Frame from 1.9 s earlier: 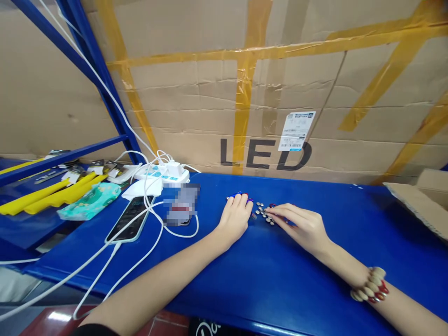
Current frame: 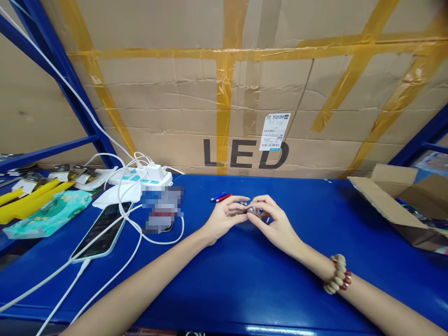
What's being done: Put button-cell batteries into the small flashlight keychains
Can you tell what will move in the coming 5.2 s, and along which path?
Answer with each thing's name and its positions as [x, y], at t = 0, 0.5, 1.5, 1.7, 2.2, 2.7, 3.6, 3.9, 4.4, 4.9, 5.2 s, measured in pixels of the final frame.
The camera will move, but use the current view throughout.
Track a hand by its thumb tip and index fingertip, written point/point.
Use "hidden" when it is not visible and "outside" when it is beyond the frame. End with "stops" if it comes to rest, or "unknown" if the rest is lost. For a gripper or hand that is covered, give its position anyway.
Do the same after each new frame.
purple mini flashlight body: [240, 209] [227, 201] [236, 201] [230, 201] [224, 199] [229, 205] [235, 210] [235, 209] [231, 206] [232, 211] [234, 215]
left hand: [252, 216]/[251, 200] [234, 201]/[235, 199] [244, 211]/[244, 206] [239, 201]/[239, 201] [234, 197]/[235, 191] [237, 200]/[241, 206] [242, 210]/[250, 206] [242, 208]/[247, 208] [228, 195]/[233, 213] [234, 197]/[233, 217] [238, 201]/[236, 220]
right hand: [249, 213]/[246, 210] [245, 213]/[251, 218] [247, 202]/[242, 200] [240, 198]/[236, 197] [237, 215]/[235, 214] [242, 218]/[245, 218] [244, 210]/[239, 210] [247, 207]/[243, 206] [243, 217]/[237, 210] [246, 208]/[244, 207] [244, 217]/[240, 214]

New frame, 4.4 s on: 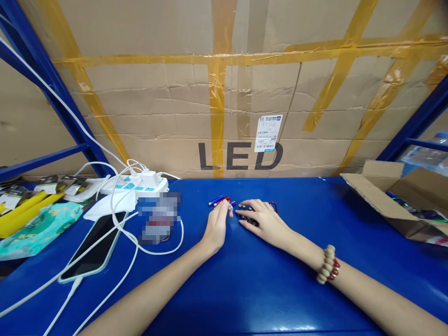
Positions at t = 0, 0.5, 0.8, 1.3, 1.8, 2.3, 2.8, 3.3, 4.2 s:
purple mini flashlight body: [230, 210] [231, 215] [233, 219] [233, 217] [229, 213] [229, 214] [233, 217] [230, 215] [228, 210]
left hand: [226, 199]/[232, 217] [232, 201]/[232, 221] [236, 204]/[235, 225] [236, 202]/[234, 222] [233, 199]/[232, 214] [231, 203]/[230, 214] [239, 203]/[234, 218] [235, 198]/[231, 214] [237, 207]/[234, 205]
right hand: [242, 220]/[235, 213] [245, 212]/[242, 210] [243, 221]/[239, 218] [243, 219]/[240, 215] [247, 220]/[246, 220] [246, 221]/[245, 220] [244, 218]/[237, 218] [243, 221]/[236, 214] [253, 206]/[249, 204]

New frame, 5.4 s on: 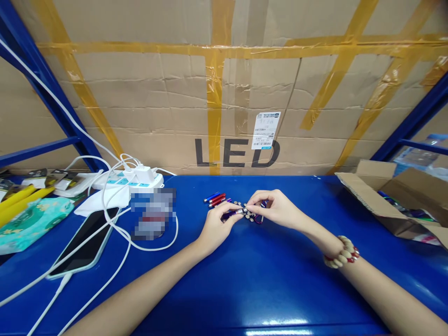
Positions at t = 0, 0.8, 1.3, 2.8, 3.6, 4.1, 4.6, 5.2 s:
purple mini flashlight body: [231, 215] [233, 217] [235, 220] [236, 221] [235, 217] [240, 225] [238, 219] [239, 217]
flashlight end cap with keychain clip: [246, 210] [247, 214] [247, 216] [247, 221] [245, 215] [247, 223] [245, 218] [248, 217]
left hand: [241, 213]/[245, 210] [243, 217]/[245, 216] [241, 220]/[244, 223] [242, 223]/[244, 226] [242, 220]/[247, 213] [242, 226]/[245, 230] [241, 220]/[246, 216] [242, 218]/[249, 214]
right hand: [245, 207]/[247, 211] [246, 213]/[250, 220] [243, 220]/[250, 223] [244, 221]/[246, 221] [243, 215]/[249, 222] [244, 225]/[253, 238] [240, 212]/[254, 227] [247, 219]/[248, 218]

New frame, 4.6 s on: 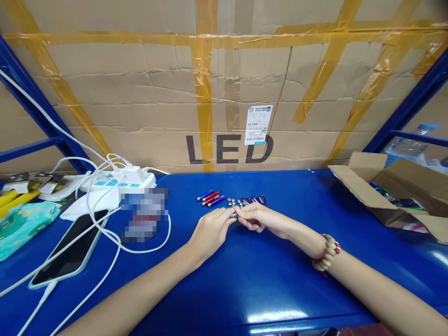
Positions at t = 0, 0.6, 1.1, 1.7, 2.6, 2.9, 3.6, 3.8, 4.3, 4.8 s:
purple mini flashlight body: [231, 217] [231, 215] [230, 220] [230, 219] [232, 219] [229, 220] [229, 214] [224, 209] stops
flashlight end cap with keychain clip: [237, 216] [239, 214] [240, 219] [238, 217] [239, 217] [237, 219] [237, 212] [253, 195] hidden hidden
left hand: [233, 218]/[238, 213] [234, 215]/[241, 211] [235, 221]/[240, 222] [233, 221]/[237, 222] [234, 221]/[242, 219] [233, 222]/[236, 220] [234, 216]/[239, 213] [230, 209]/[233, 208] [229, 207]/[231, 208] [228, 205]/[231, 208]
right hand: [232, 209]/[246, 224] [238, 217]/[240, 215] [236, 222]/[242, 218] [234, 216]/[245, 225] [234, 218]/[244, 226] [233, 217]/[241, 230] [234, 207]/[242, 223] [248, 188]/[257, 204] [245, 202]/[246, 203] [237, 211]/[231, 205]

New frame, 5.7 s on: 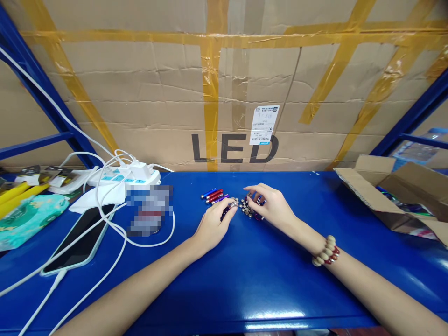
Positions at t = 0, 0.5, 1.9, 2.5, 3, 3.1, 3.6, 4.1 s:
purple mini flashlight body: [227, 209] [227, 211] [231, 215] [234, 221] [233, 216] [235, 214] [232, 208] [233, 216]
flashlight end cap with keychain clip: hidden [244, 201] [242, 209] [244, 217] [242, 213] [241, 212] [240, 207] [240, 215]
left hand: [236, 207]/[239, 205] [238, 209]/[239, 206] [239, 214]/[242, 211] [239, 221]/[242, 223] [238, 217]/[243, 214] [237, 215]/[244, 211] [234, 208]/[240, 203] [236, 214]/[239, 222]
right hand: [249, 199]/[243, 193] [244, 199]/[242, 199] [240, 208]/[243, 212] [241, 221]/[243, 222] [238, 216]/[247, 222] [238, 214]/[248, 221] [240, 208]/[238, 203] [243, 213]/[241, 215]

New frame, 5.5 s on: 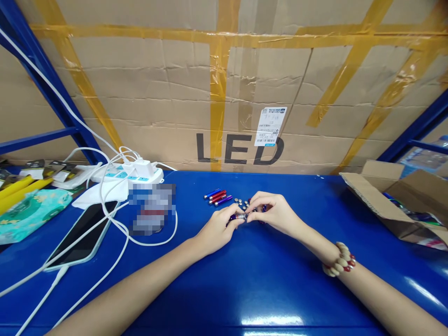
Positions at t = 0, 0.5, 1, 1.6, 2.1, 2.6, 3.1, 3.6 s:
right hand: [244, 217]/[246, 215] [247, 219]/[245, 221] [241, 216]/[247, 229] [244, 213]/[247, 214] [245, 214]/[247, 216] [242, 214]/[247, 221] [245, 212]/[249, 215] [242, 216]/[248, 221]

